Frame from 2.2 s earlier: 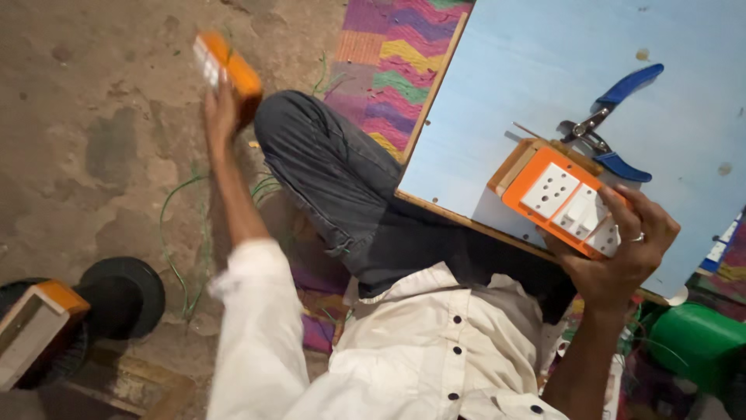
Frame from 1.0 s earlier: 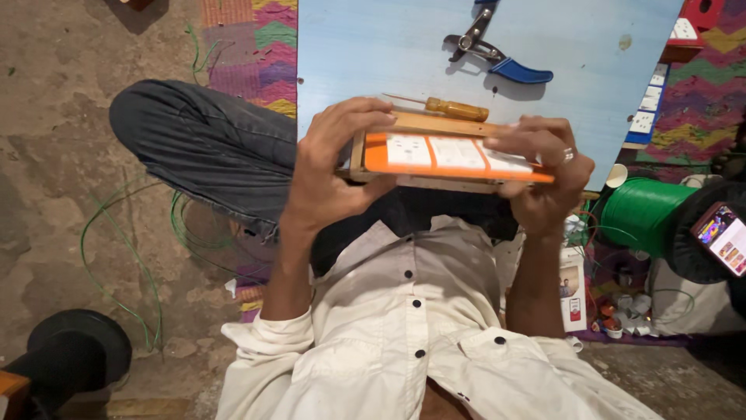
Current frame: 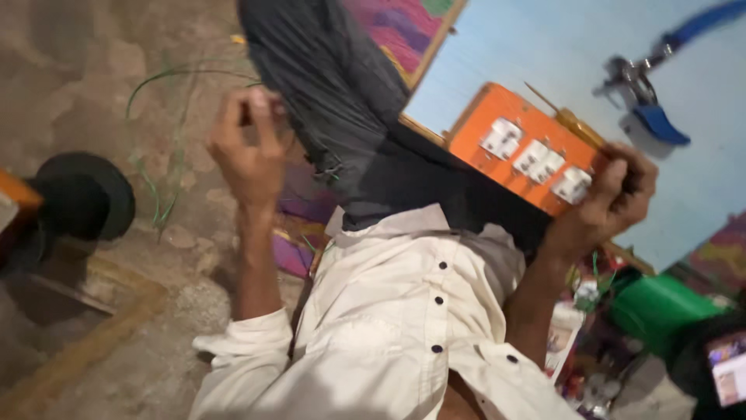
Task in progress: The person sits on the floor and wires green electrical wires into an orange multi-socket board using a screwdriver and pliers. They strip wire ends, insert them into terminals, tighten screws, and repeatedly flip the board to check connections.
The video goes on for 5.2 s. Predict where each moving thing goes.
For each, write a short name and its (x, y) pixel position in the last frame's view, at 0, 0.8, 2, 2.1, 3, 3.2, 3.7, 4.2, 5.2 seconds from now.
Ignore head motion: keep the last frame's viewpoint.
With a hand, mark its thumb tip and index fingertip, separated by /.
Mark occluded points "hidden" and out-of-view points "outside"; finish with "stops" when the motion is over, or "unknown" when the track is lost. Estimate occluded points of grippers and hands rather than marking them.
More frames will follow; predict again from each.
blue-handled pliers: (648, 76) (648, 76) outside (641, 286) (578, 264) (677, 178) (706, 73) stops
yellow-handled screwdriver: (568, 118) (568, 118) (568, 118) (568, 118) (568, 118) (568, 118) (634, 158) (621, 236) (606, 241)
long green wire: (238, 125) (238, 125) (378, 191) (383, 191) (366, 176) (369, 172) stops
left hand: (272, 97)/(279, 97) (306, 242)/(310, 232) (551, 224)/(568, 229) (566, 213)/(578, 215) (538, 242)/(492, 238) (544, 218)/(520, 201) (564, 210)/(564, 194) (562, 208)/(564, 190) (508, 213)/(550, 192)
right hand: (624, 162)/(611, 153) (624, 155)/(614, 147) (743, 274)/(688, 241) (655, 287)/(619, 264) (535, 245)/(553, 240) (613, 172)/(687, 159) (657, 177)/(682, 155) (635, 269)/(655, 265) (587, 297)/(594, 289)

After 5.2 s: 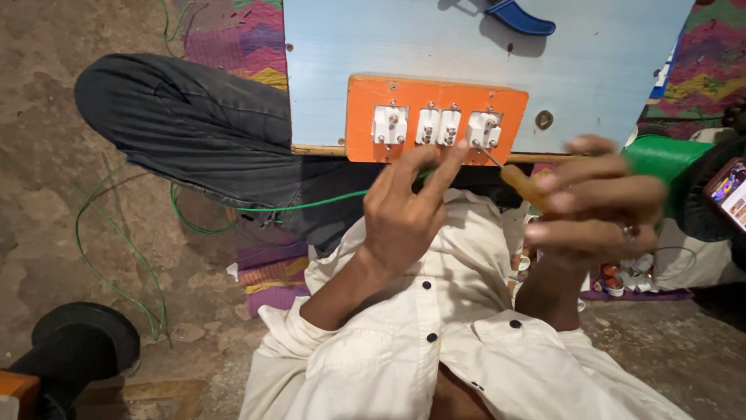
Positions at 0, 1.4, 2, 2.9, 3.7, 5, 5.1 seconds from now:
blue-handled pliers: (511, 14) (511, 14) (511, 14) outside (446, 193) (512, 181) (516, 179)
yellow-handled screwdriver: (516, 180) (535, 169) (531, 169) (423, 72) stops
long green wire: (286, 208) (303, 204) (297, 208) (289, 218) (269, 209) (297, 204) (298, 200)
left hand: (437, 180)/(457, 146) (455, 166)/(476, 136) (449, 171)/(481, 133) (485, 154)/(482, 126) (435, 168)/(429, 156) (459, 151)/(475, 133) (458, 152)/(472, 134)
right hand: (527, 239)/(532, 225) (534, 187)/(546, 174) (525, 190)/(532, 171) (514, 9)/outside (427, 200)/(426, 187) (482, 188)/(529, 130) (486, 187)/(530, 124)

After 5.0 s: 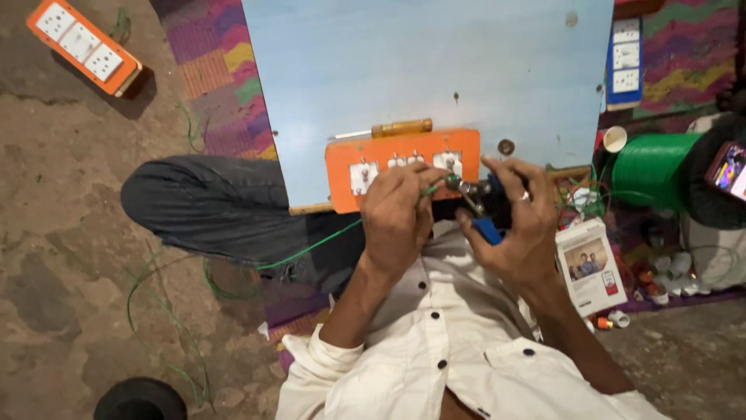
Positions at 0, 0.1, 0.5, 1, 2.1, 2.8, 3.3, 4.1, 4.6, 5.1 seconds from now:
blue-handled pliers: (480, 203) (483, 201) (488, 192) (536, 137) (426, 12) stops
yellow-handled screwdriver: (387, 129) (387, 129) (387, 129) (387, 129) (477, 184) (444, 210) (446, 174) hidden hidden hidden
long green wire: (297, 253) (299, 250) (296, 247) (294, 252) (283, 256) (287, 255) (288, 263) (301, 274) stops
left hand: (430, 185)/(440, 168) (431, 186)/(438, 169) (461, 187)/(441, 177) (478, 187)/(438, 174) (398, 186)/(386, 185) (398, 187)/(390, 185) (410, 190)/(394, 180) (405, 199)/(395, 177) (413, 195)/(392, 187) (412, 200)/(398, 186)
right hand: (465, 213)/(489, 157) (467, 212)/(488, 151) (484, 201)/(492, 178) (499, 160)/(519, 115) (443, 177)/(444, 161) (426, 193)/(427, 182) (429, 177)/(440, 140) (433, 220)/(427, 219) (425, 224)/(423, 201) (423, 229)/(428, 226)

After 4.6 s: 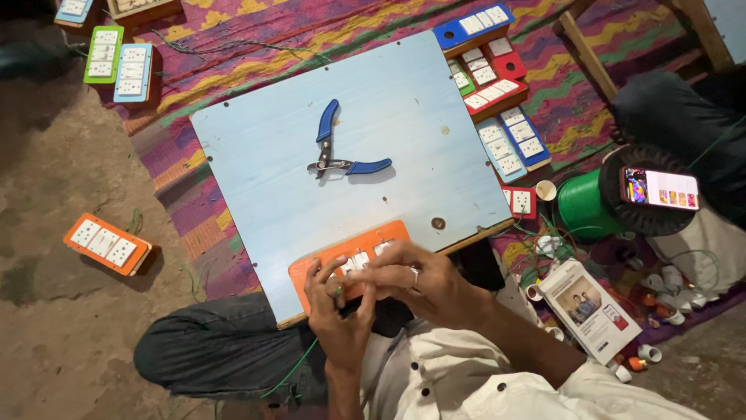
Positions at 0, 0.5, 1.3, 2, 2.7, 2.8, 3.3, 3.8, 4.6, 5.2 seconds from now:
yellow-handled screwdriver: hidden hidden hidden hidden hidden hidden (385, 274) (389, 259) (391, 265) (393, 270)
left hand: (370, 280)/(348, 277) (367, 283)/(350, 275) (367, 279)/(352, 276) (366, 283)/(347, 279) (375, 284)/(345, 286) (374, 284)/(344, 288) (371, 280)/(349, 274) (359, 279)/(342, 293) (358, 281)/(341, 281) (365, 281)/(345, 277)
right hand: (376, 297)/(363, 279) (373, 301)/(369, 295) (381, 294)/(366, 283) (376, 297)/(361, 282) (375, 300)/(363, 275) (376, 301)/(360, 276) (383, 289)/(371, 273) (392, 262)/(389, 246) (361, 295)/(353, 289) (360, 316)/(352, 300)

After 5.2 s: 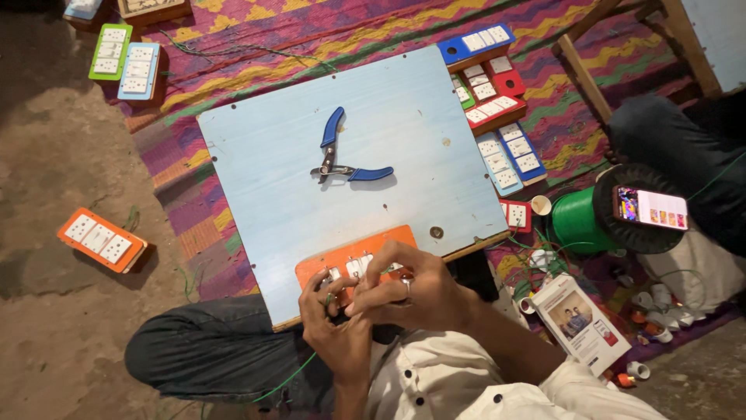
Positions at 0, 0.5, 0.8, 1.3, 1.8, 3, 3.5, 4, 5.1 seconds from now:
yellow-handled screwdriver: (394, 275) (388, 281) (388, 282) (388, 284) (398, 279) hidden hidden hidden (328, 245)
long green wire: (286, 381) (282, 384) (283, 383) (283, 386) (261, 383) (281, 368) (281, 371) (285, 373) (281, 377)
left hand: (364, 286)/(344, 282) (362, 289)/(341, 283) (360, 287)/(340, 281) (366, 292)/(344, 285) (347, 312)/(344, 286) (367, 295)/(345, 278) (370, 297)/(342, 284) (371, 293)/(337, 284) (360, 284)/(345, 272)
right hand: (359, 320)/(353, 304) (361, 324)/(347, 315) (360, 321)/(354, 318) (362, 322)/(350, 317) (372, 306)/(367, 305) (369, 311)/(358, 297) (363, 315)/(346, 304) (376, 310)/(356, 289) (329, 224)/(297, 170)

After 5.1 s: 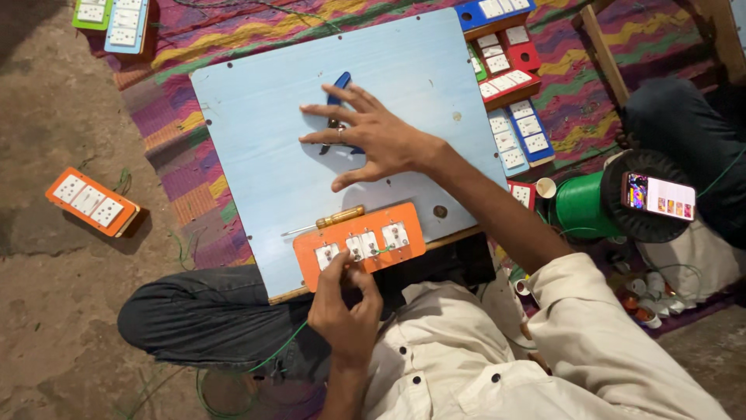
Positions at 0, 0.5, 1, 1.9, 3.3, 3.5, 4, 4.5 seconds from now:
blue-handled pliers: (339, 117) (412, 124) (350, 301) (368, 312) (396, 266) (398, 263) (417, 234) (348, 139)
yellow-handled screwdriver: (328, 220) (328, 220) (328, 220) (328, 220) (328, 220) (328, 220) (328, 220) (349, 213)
long green wire: (275, 354) (243, 359) (244, 370) (254, 365) (270, 351) (271, 348) (273, 352) (245, 359)
left hand: (359, 263)/(343, 250) (322, 282)/(318, 267) (317, 289)/(278, 271) (338, 311)/(318, 300) (362, 255)/(347, 250) (369, 259)/(349, 256) (379, 262)/(338, 270) (326, 277)/(310, 272)
right hand: (329, 199)/(296, 140) (399, 141)/(401, 114) (344, 319)/(334, 298) (360, 322)/(352, 297) (391, 280)/(377, 240) (398, 277)/(387, 245) (394, 238)/(399, 209) (351, 213)/(348, 205)

